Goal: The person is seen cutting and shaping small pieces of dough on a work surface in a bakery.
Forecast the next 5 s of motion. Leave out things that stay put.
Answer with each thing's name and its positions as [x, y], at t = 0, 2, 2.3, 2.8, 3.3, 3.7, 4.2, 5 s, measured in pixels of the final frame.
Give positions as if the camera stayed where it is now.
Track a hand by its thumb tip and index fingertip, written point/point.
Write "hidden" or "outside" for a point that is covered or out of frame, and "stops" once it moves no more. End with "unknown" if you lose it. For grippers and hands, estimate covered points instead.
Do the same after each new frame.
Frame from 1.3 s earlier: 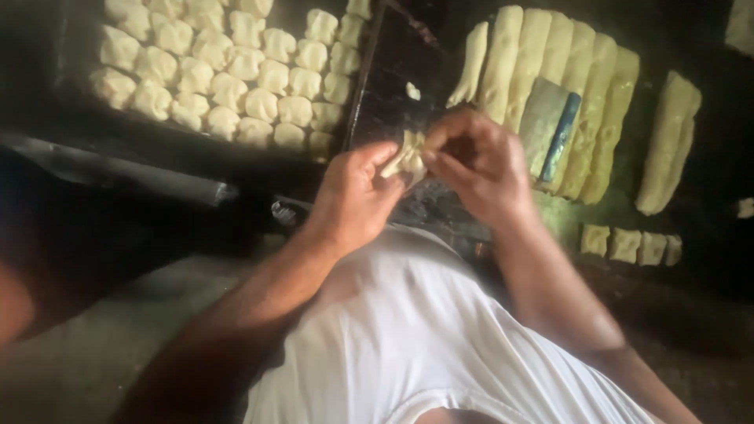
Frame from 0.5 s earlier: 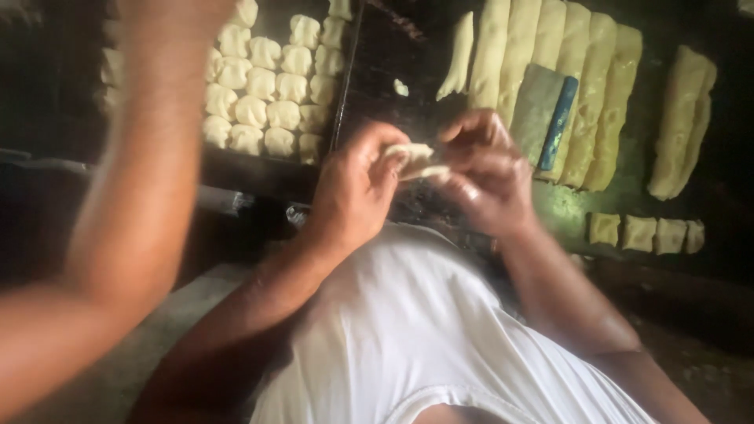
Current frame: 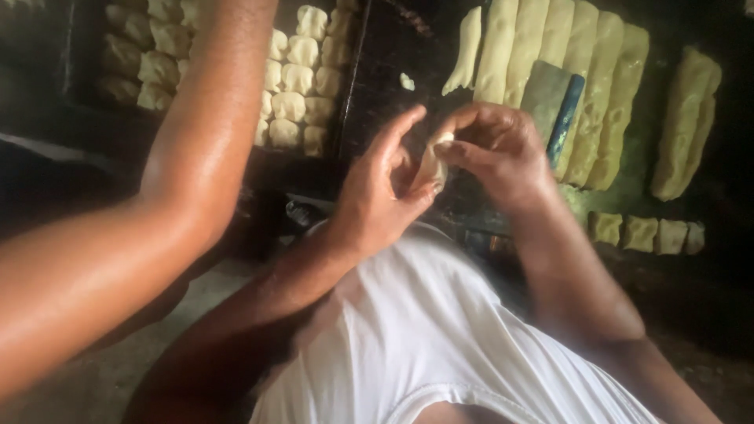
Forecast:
square dough piece: [607, 228] hidden hidden [607, 251] [413, 176] [378, 137] [406, 137] [421, 139]
short ragged dough strip: [465, 52] [465, 52] [465, 52] [465, 52] [465, 52] [465, 57] [416, 180] [417, 138]
left hand: [437, 183]/[423, 136] [288, 179]/[283, 165] [311, 177]/[311, 164] [426, 192]/[427, 181] [411, 179]/[417, 164] [384, 149]/[380, 108] [404, 148]/[410, 133] [421, 144]/[429, 136]
right hand: [442, 151]/[439, 141] [295, 12]/outside [505, 77]/[509, 76] [599, 252]/[612, 247] [461, 133]/[459, 124] [454, 101]/[448, 97] [426, 212]/[419, 197] [459, 232]/[454, 229]

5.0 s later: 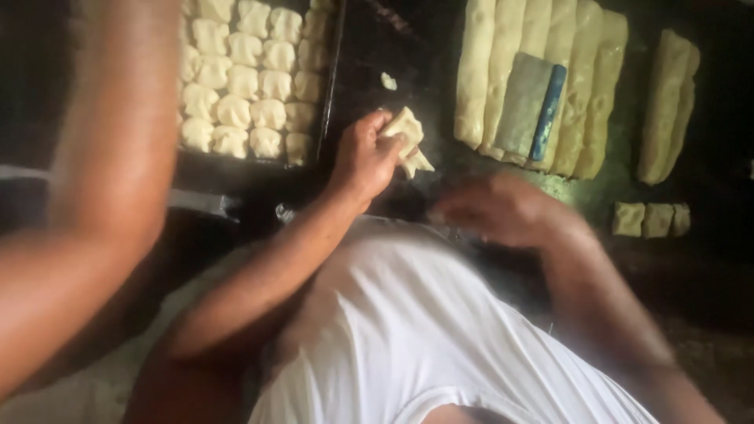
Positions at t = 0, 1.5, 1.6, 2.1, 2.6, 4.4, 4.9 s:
square dough piece: [403, 131] [414, 170] [408, 170] [432, 156] [416, 159] hidden hidden
left hand: [403, 136]/[410, 127] [415, 166]/[408, 167] [404, 158]/[403, 159] [432, 180]/[412, 185] [416, 174]/[428, 146] [290, 197]/[285, 180] [368, 194]/[372, 182]
right hand: [449, 223]/[443, 220] [454, 149]/[443, 115] [438, 177]/[439, 134] [449, 158]/[435, 134] [443, 172]/[439, 164] outside [639, 196]/[628, 187]

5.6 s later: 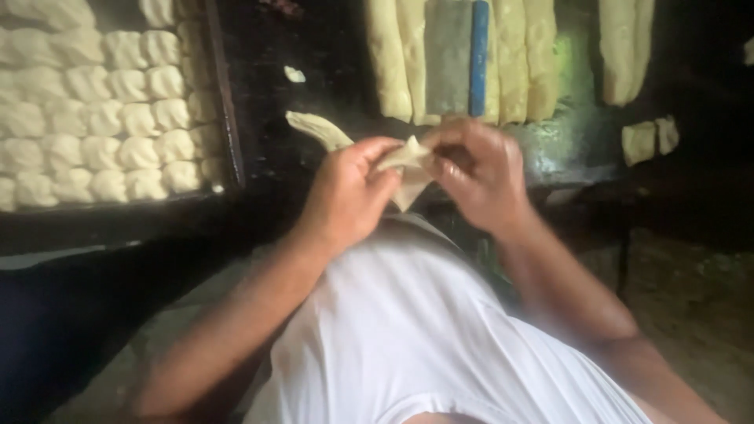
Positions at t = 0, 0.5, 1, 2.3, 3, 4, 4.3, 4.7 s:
square dough piece: [408, 168] [381, 175] [371, 200] [318, 153] [240, 175] hidden hidden hidden
square dough piece: [639, 143] [639, 143] [639, 143] [639, 143] [639, 143] [639, 143] [634, 151] [628, 162]
left hand: [399, 176]/[411, 151] [373, 171]/[374, 157] [346, 186]/[332, 194] [333, 164]/[338, 133] [250, 191]/[189, 133] [149, 221]/[127, 206] [199, 206]/[192, 186] [343, 175]/[345, 159]
right hand: [426, 164]/[425, 148] [388, 169]/[390, 156] [406, 189]/[410, 171] [355, 154]/[341, 141] [260, 161]/[247, 142] outside [578, 80]/[559, 71] [632, 168]/[645, 148]

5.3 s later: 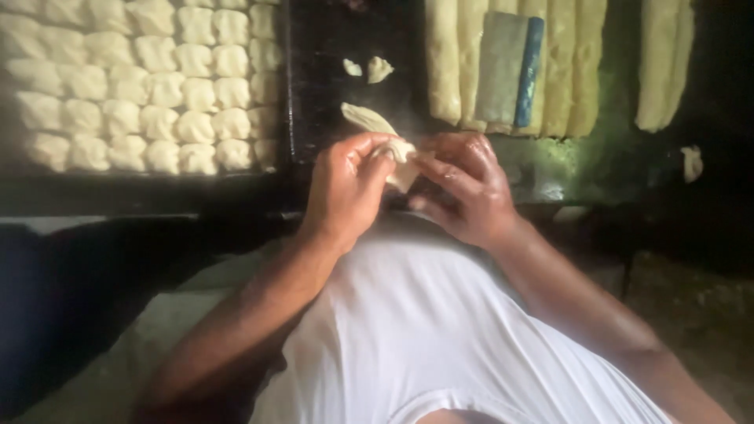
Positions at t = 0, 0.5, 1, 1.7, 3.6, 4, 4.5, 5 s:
square dough piece: [399, 161] [377, 176] [364, 160] [375, 162] hidden hidden hidden hidden
small dough end piece: [692, 164] [692, 164] [692, 164] [692, 164] [692, 164] [688, 187] [684, 211] [447, 130]
small torn dough scrap: hidden hidden [462, 165] [400, 115] stops
left hand: [392, 156]/[405, 146] [411, 185]/[396, 165] [360, 167]/[347, 175] [391, 175]/[391, 156] [236, 195]/[227, 187] [316, 193]/[320, 178] [389, 196]/[392, 188] [362, 188]/[359, 175]
right hand: [420, 181]/[418, 160] [407, 145]/[400, 130] [496, 188]/[486, 179] [402, 153]/[404, 131] outside [695, 137]/[681, 114] [700, 223]/[700, 219] [467, 156]/[468, 146]

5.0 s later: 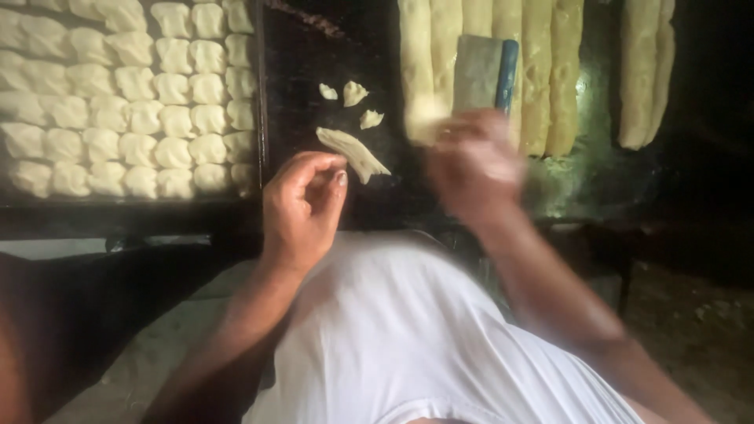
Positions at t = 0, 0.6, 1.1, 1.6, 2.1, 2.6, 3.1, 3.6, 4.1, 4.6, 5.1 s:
small dough end piece: [426, 120] [278, 115] stops
long dough strip: [565, 75] [565, 75] [544, 54] [511, 61] [497, 65] [493, 49] [517, 76] [669, 143] [551, 167] [665, 179] [665, 183]
left hand: [342, 174]/[338, 161] [376, 194]/[375, 178] [489, 176]/[491, 153] [392, 202]/[390, 182] [350, 199]/[347, 183] [383, 198]/[380, 183] [435, 185]/[434, 167] [518, 169]/[526, 139] [420, 189]/[413, 185] [559, 185]/[535, 200] [576, 199]/[560, 197]
right hand: [444, 142]/[444, 131] outside [558, 74]/[566, 44] outside [494, 7]/[511, 5] outside [563, 85]/[578, 2] [743, 149]/[748, 107] [636, 193]/[645, 169] outside/[736, 155] [708, 198]/[701, 196]

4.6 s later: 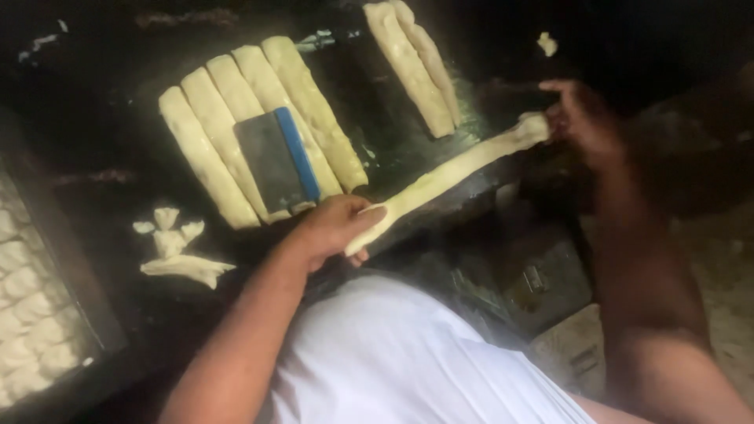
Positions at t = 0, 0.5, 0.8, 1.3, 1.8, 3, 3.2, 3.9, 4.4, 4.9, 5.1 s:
long dough strip: [450, 174] [461, 172] [465, 176] [447, 185] [419, 188] [347, 222] [335, 234] [223, 271] stops
blue-handled dough scraper: [277, 159] [277, 159] [277, 159] [277, 159] [277, 159] [277, 159] [277, 159] [362, 111] [399, 205] [417, 209] [439, 202]
left hand: [381, 214]/[379, 229] [398, 220]/[397, 217] [391, 225]/[391, 221] [374, 228]/[374, 219] [356, 230]/[363, 221] [310, 253]/[298, 238] [289, 264]/[288, 254] [250, 273]/[242, 269] [250, 272]/[236, 268] [246, 277]/[231, 279] [251, 277]/[236, 279]
right hand: [572, 88]/[547, 94] [547, 141]/[548, 137] [525, 157]/[523, 135] [470, 190]/[474, 163] [421, 211]/[427, 186] [324, 281]/[314, 253] [316, 286]/[307, 252] [330, 144]/[338, 123] [320, 210]/[314, 182] [336, 218]/[344, 191] [374, 200]/[384, 178]

